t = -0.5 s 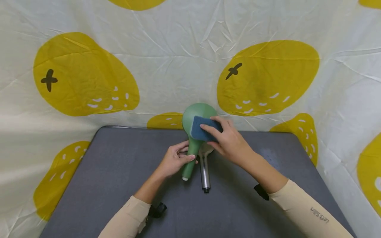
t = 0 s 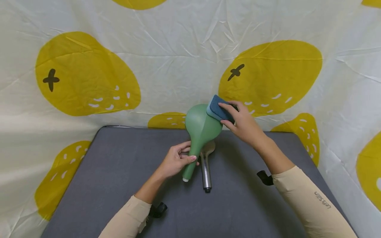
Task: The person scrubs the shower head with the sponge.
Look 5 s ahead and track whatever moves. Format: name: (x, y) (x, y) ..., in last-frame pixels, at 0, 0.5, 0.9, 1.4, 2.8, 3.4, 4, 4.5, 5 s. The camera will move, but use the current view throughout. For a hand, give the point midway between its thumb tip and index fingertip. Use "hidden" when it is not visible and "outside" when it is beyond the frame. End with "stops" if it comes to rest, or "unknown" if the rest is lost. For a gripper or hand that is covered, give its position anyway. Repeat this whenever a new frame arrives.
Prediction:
green shower head: (199, 137) (190, 134) (189, 131) (194, 133) (191, 136) (195, 140) (197, 122) (200, 141) (199, 140)
blue sponge: (220, 110) (204, 136) (202, 138) (217, 111) (210, 117) (207, 119) (194, 137) (209, 110) (201, 124)
right hand: (223, 114) (208, 142) (207, 143) (222, 116) (216, 122) (212, 125) (200, 142) (213, 117) (204, 131)

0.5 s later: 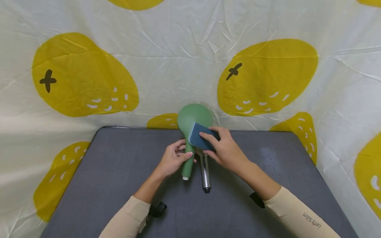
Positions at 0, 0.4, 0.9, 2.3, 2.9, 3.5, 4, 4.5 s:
green shower head: (189, 135) (187, 133) (192, 134) (190, 138) (194, 141) (195, 123) (199, 142) (197, 141)
blue sponge: (202, 138) (201, 139) (216, 112) (209, 118) (205, 120) (192, 139) (208, 112) (199, 125)
left hand: (196, 147) (195, 146) (198, 151) (195, 152) (202, 158) (200, 150) (203, 154) (202, 153)
right hand: (206, 143) (205, 144) (221, 117) (215, 123) (210, 126) (199, 143) (211, 118) (202, 133)

